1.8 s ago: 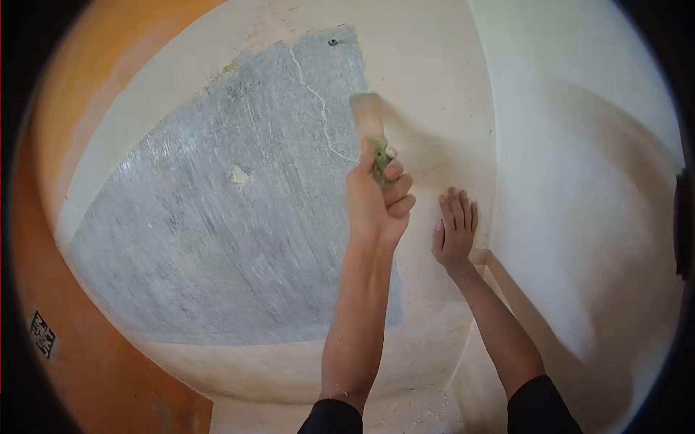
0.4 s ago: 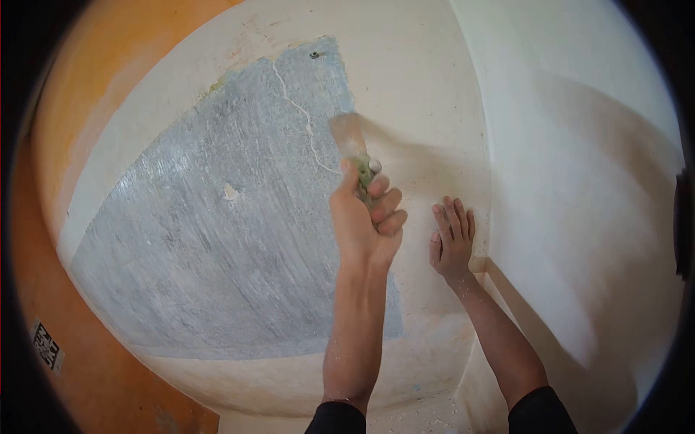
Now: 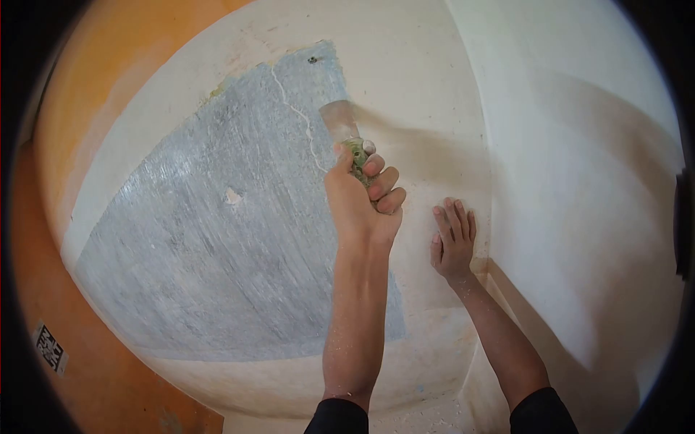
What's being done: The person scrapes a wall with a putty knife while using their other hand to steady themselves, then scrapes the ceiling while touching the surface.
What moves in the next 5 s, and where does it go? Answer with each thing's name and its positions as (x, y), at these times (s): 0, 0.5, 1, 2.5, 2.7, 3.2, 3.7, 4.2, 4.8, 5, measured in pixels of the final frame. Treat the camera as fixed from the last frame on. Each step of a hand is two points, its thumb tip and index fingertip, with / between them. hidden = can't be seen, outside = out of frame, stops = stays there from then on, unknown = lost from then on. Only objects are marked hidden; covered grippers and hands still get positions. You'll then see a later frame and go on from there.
putty knife with green handle: (350, 140) (339, 118) (362, 185) (350, 146) (345, 128) (346, 134) (341, 109) (371, 209) (379, 226) (378, 225)
left hand: (349, 146)/(367, 148) (338, 123)/(356, 126) (356, 189)/(380, 193) (346, 149)/(369, 155) (340, 129)/(365, 134) (343, 138)/(363, 143) (340, 119)/(359, 122) (364, 217)/(390, 221) (368, 234)/(394, 235) (368, 233)/(395, 233)

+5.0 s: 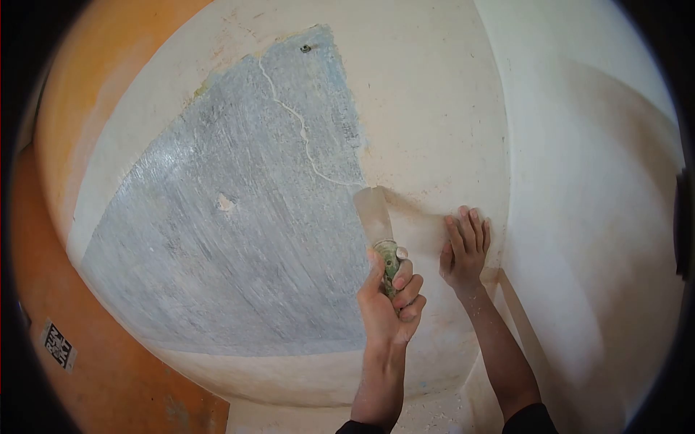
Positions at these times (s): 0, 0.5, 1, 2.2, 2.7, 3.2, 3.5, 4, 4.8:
putty knife with green handle: (382, 242) (367, 194) (370, 281) (393, 238) (398, 227) (397, 211) (398, 219) (393, 220) (383, 222)
left hand: (370, 250)/(400, 252) (353, 202)/(385, 206) (363, 295)/(382, 287) (287, 328)/(262, 316) (289, 324)/(261, 315) (289, 328)/(267, 316) unknown
right hand: (449, 241)/(446, 218) (449, 240)/(447, 215) (391, 318)/(392, 290) (395, 270)/(394, 241) (403, 257)/(394, 225) (403, 246)/(397, 208) (401, 252)/(398, 217) (397, 249)/(394, 213) (392, 250)/(392, 218)

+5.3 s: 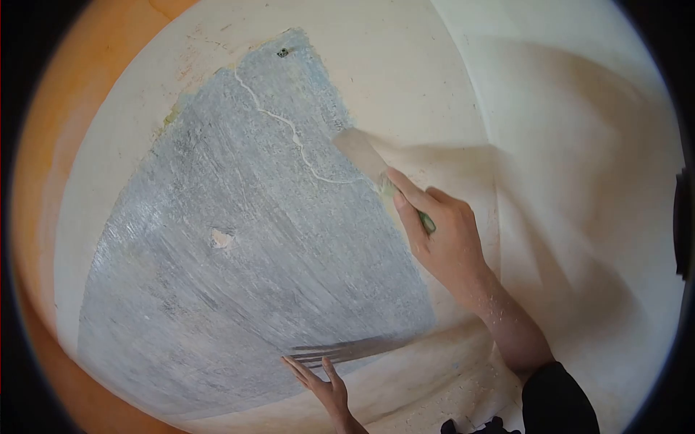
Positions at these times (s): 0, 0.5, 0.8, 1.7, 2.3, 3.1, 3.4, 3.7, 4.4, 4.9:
putty knife with green handle: (384, 179) (391, 191) (393, 195) (367, 147) (340, 103) (352, 95) (330, 73) (322, 72) (345, 89) (378, 170)
left hand: (323, 361)/(286, 358) (312, 315)/(284, 302) (313, 272)/(300, 248) (312, 279)/(304, 251) stops
right hand: (399, 204)/(394, 173) (403, 212)/(397, 183) (403, 218)/(399, 186) (376, 171)/(375, 138) (356, 123)/(352, 104) (371, 110)/(362, 99) (349, 88)/(341, 81) (339, 84)/(334, 75) (362, 105)/(352, 88) (392, 199)/(385, 160)

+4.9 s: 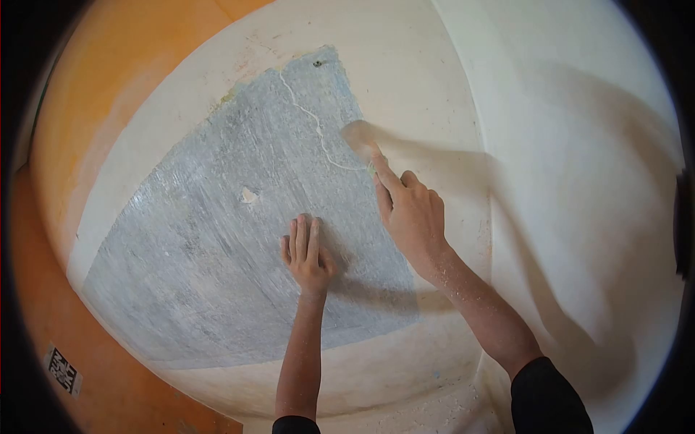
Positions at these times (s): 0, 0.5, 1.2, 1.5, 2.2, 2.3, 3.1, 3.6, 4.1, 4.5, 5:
putty knife with green handle: (372, 161) (358, 136) (351, 123) (359, 138) (349, 117) (341, 101) (356, 112) (353, 85) (358, 85) (364, 77) (353, 69)
right hand: (379, 184)/(379, 154) (362, 157)/(366, 131) (357, 138)/(360, 120) (362, 153)/(364, 132) (355, 134)/(357, 117) (351, 120)/(353, 106) (366, 127)/(364, 112) (366, 97)/(354, 80) (370, 99)/(363, 81) (379, 99)/(373, 79) (374, 97)/(366, 78)

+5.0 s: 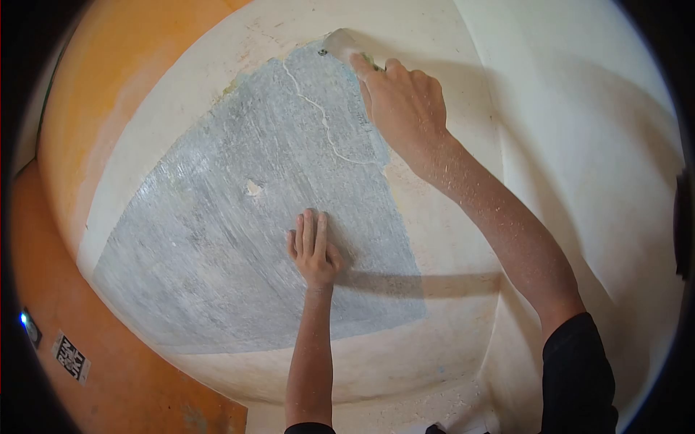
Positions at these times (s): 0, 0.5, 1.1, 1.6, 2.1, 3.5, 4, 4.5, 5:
putty knife with green handle: (359, 59) (364, 61) (359, 67) (349, 84) (369, 175) (403, 194) (407, 213) (381, 169) (348, 117)
right hand: (381, 89)/(373, 68) (380, 86)/(376, 65) (372, 92)/(366, 69) (360, 103)/(356, 82) (374, 200)/(370, 169) (408, 218)/(407, 185) (410, 235)/(409, 203) (387, 188)/(384, 155) (353, 137)/(356, 112)

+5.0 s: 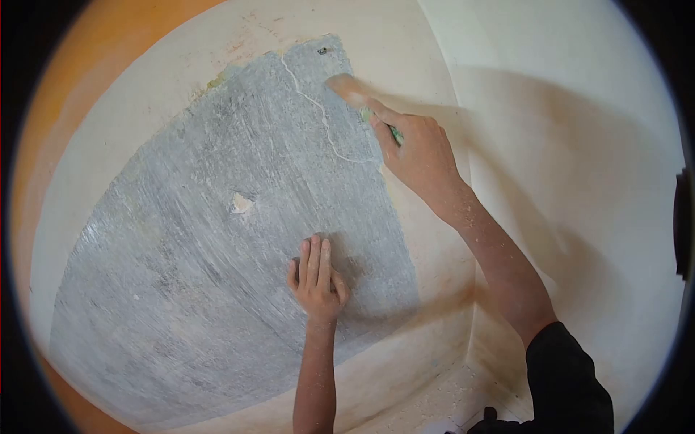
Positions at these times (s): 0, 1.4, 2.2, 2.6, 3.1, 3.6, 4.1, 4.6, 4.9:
putty knife with green handle: (367, 110) (388, 184) (393, 213) (405, 211) (406, 185) (409, 194) (401, 182) (391, 182) (395, 194)
left hand: (326, 269)/(325, 242) (350, 263)/(340, 238) (400, 212)/(402, 219) (405, 215)/(415, 210) (407, 187)/(418, 186) (412, 195)/(420, 193) (406, 180)/(410, 181) (398, 178)/(402, 183) (403, 190)/(406, 193)
right hand: (378, 127)/(371, 106) (393, 204)/(387, 173) (441, 227)/(447, 193) (430, 246)/(437, 215) unknown

